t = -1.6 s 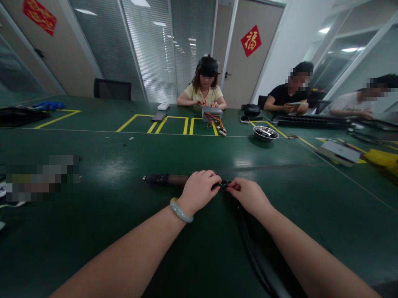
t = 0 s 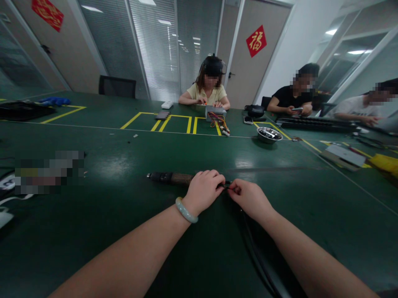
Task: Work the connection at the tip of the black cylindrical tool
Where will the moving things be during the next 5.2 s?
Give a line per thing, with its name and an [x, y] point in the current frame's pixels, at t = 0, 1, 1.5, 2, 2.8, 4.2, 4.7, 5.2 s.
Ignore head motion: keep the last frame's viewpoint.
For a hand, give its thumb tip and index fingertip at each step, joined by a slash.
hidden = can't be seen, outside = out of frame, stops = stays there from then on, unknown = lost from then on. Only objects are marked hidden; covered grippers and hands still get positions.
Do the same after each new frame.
black cylindrical electric tool with cable: [186, 180] [186, 180] [186, 180] [186, 181] [185, 180] hidden [343, 192] [343, 192]
left hand: [224, 188]/[223, 185] [223, 186]/[223, 185] [223, 187]/[224, 186] [224, 188]/[224, 185] [223, 187]/[223, 185] [228, 197]/[231, 183] [227, 198]/[226, 179] [220, 197]/[228, 182]

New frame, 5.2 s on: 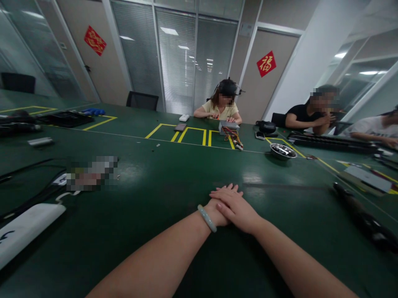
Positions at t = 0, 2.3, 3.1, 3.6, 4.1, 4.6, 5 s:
black cylindrical electric tool with cable: [361, 214] hidden [201, 198] [205, 196] [211, 197] stops
left hand: [237, 211]/[245, 196] [249, 208]/[247, 189] [239, 185]/[241, 182] [243, 192]/[237, 193] [246, 206]/[246, 201] [241, 205]/[243, 199] [244, 205]/[241, 199]

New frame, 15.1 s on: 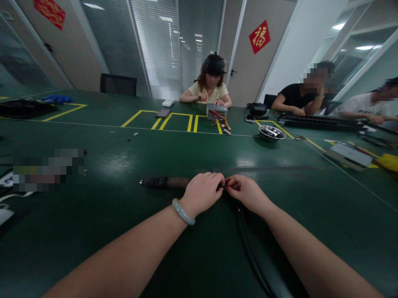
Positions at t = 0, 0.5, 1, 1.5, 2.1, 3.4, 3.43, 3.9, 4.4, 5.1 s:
left hand: [223, 188]/[223, 186] [223, 188]/[223, 186] [223, 189]/[223, 186] [222, 189]/[222, 187] [220, 189]/[221, 186] [224, 198]/[229, 186] [224, 198]/[229, 186] [227, 200]/[228, 184] [221, 196]/[228, 184] [223, 199]/[231, 184]

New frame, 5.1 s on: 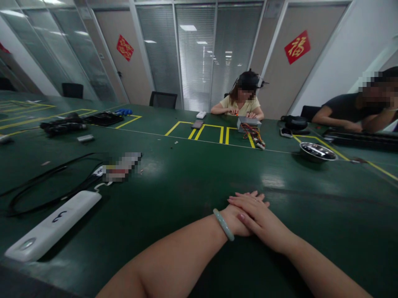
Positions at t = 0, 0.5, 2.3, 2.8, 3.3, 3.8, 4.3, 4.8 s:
black cylindrical electric tool with cable: hidden hidden hidden hidden [360, 229] [232, 201] [231, 197] [221, 194]
left hand: [261, 220]/[270, 205] [263, 222]/[270, 205] [273, 226]/[273, 205] [273, 227]/[274, 205] [276, 230]/[276, 198] [281, 237]/[278, 195] [281, 224]/[271, 189] [264, 193]/[259, 188]

